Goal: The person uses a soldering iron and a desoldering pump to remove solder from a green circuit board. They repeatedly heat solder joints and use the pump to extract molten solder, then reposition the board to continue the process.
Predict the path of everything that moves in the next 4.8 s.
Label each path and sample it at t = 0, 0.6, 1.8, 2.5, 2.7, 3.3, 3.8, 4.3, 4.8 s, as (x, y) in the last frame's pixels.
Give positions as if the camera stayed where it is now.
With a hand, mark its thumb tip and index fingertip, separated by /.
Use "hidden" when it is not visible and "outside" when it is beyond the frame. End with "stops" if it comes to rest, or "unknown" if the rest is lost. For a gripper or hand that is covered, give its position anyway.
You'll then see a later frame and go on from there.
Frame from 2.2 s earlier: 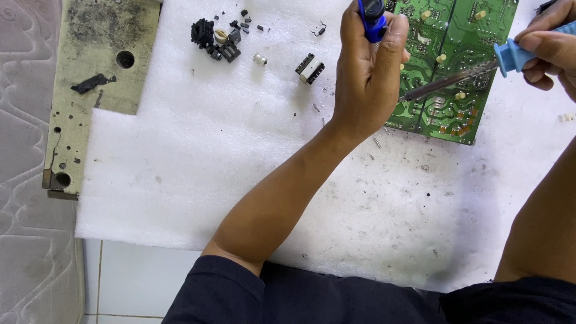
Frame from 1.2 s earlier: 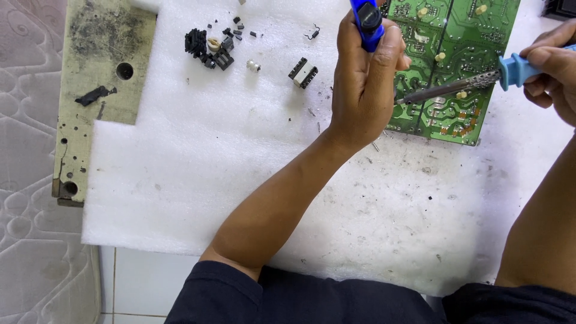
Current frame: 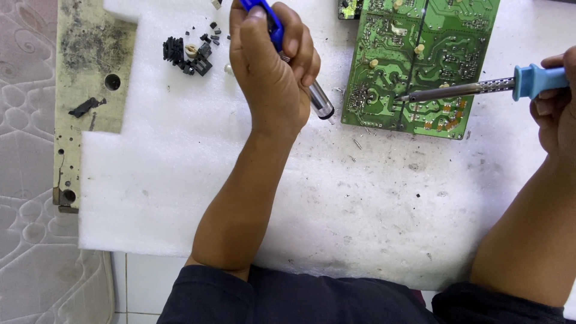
light blue soldering iron: (529, 82) (561, 36) (557, 51) (492, 76) (492, 77) (495, 77) (499, 76) (516, 76) (519, 72)
blue and silver desoldering pump: (284, 56) (307, 45) (310, 77) stops
green circuit board with pale standoffs: (419, 56) (419, 56) (439, 11) (434, 6) (435, 9) (438, 7) (439, 8) (447, 17) (446, 20)
left hand: (266, 10)/(278, 23) (322, 28)/outside (355, 43)/(365, 93) (403, 83)/(387, 55) (404, 80)/(383, 60) (413, 90)/(389, 65) (407, 87)/(389, 63) (420, 94)/(397, 70) (421, 100)/(396, 73)
right hand: (570, 54)/(545, 70) outside (456, 84)/(523, 75) (429, 98)/(461, 99) (431, 99)/(461, 101) (430, 100)/(463, 101) (431, 102)/(469, 102) (442, 107)/(487, 98) (445, 110)/(491, 95)

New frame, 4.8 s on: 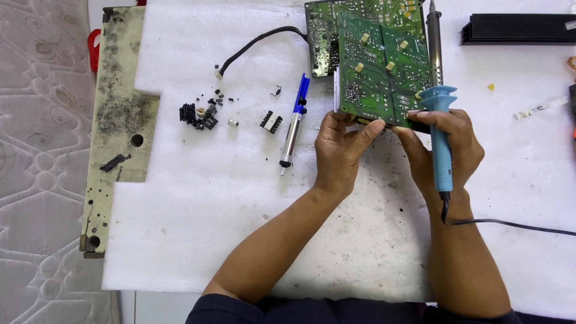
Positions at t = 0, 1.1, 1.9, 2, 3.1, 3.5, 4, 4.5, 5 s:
light blue soldering iron: (438, 99) (566, 75) (501, 91) (501, 92) (501, 92) (489, 84) (480, 82) stops
left hand: (377, 126)/(357, 109) (370, 127)/(354, 116) (376, 130)/(357, 122) (377, 131)/(357, 121) (376, 131)/(358, 121) (374, 131)/(357, 120) (368, 131)/(352, 117) (374, 132)/(358, 124) (376, 133)/(356, 121)
right hand: (396, 132)/(425, 117) (559, 92)/outside (547, 66)/(520, 82) (555, 72)/(521, 83) (556, 71)/(521, 82) (542, 52)/(505, 78) (525, 51)/(494, 76) stops

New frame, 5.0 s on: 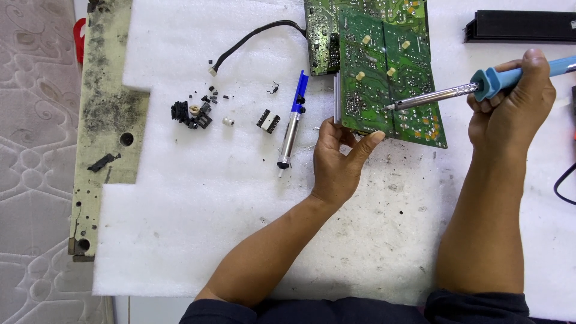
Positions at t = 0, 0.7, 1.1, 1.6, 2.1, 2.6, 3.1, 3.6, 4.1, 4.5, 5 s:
right hand: (534, 53)/(499, 80) (534, 53)/(498, 78) (532, 53)/(499, 80) (534, 54)/(501, 78) (538, 53)/(504, 79) (541, 56)/(511, 81) (532, 56)/(506, 76) (535, 59)/(512, 81) (537, 59)/(514, 80) (531, 61)/(510, 83) (546, 63)/(509, 80)

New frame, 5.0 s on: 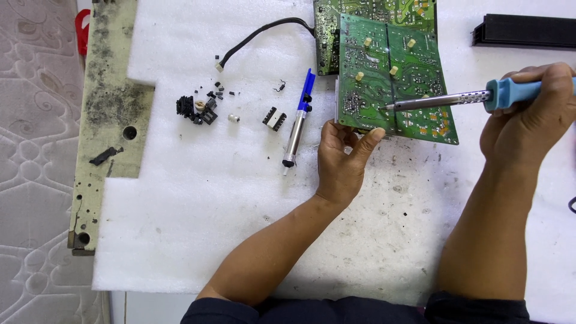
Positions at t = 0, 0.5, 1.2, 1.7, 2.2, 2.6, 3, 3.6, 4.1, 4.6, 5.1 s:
light blue soldering iron: (500, 95) (488, 90) (485, 90) (484, 91) (473, 90) (473, 91) (475, 93) (495, 90) stops
right hand: (558, 68)/(519, 84) (537, 64)/(502, 83) (533, 64)/(500, 85) (529, 64)/(499, 83) (518, 65)/(490, 83) (519, 67)/(488, 81) (523, 68)/(492, 82) (550, 66)/(511, 84) (546, 65)/(506, 84) (547, 66)/(509, 85) (550, 65)/(512, 86)

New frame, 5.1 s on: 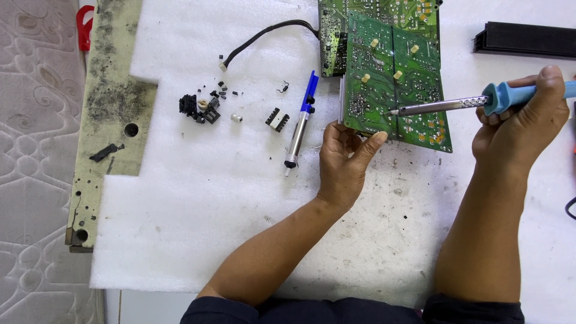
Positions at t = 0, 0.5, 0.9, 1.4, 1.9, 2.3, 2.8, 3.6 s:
light blue soldering iron: (497, 98) (498, 98) (498, 98) (494, 96) (493, 99) (480, 93) (489, 92) (478, 92)
left hand: (381, 137)/(362, 127) (384, 139)/(362, 129) (384, 139)/(362, 130) (386, 142)/(364, 130) (385, 141)/(365, 125) (375, 135)/(363, 118) (379, 137)/(369, 118) (363, 126)/(349, 122)
right hand: (551, 73)/(513, 94) (551, 74)/(514, 94) (547, 75)/(514, 94) (531, 73)/(509, 90) (531, 76)/(508, 89) (515, 70)/(493, 87) (525, 68)/(504, 85) (519, 70)/(498, 85)

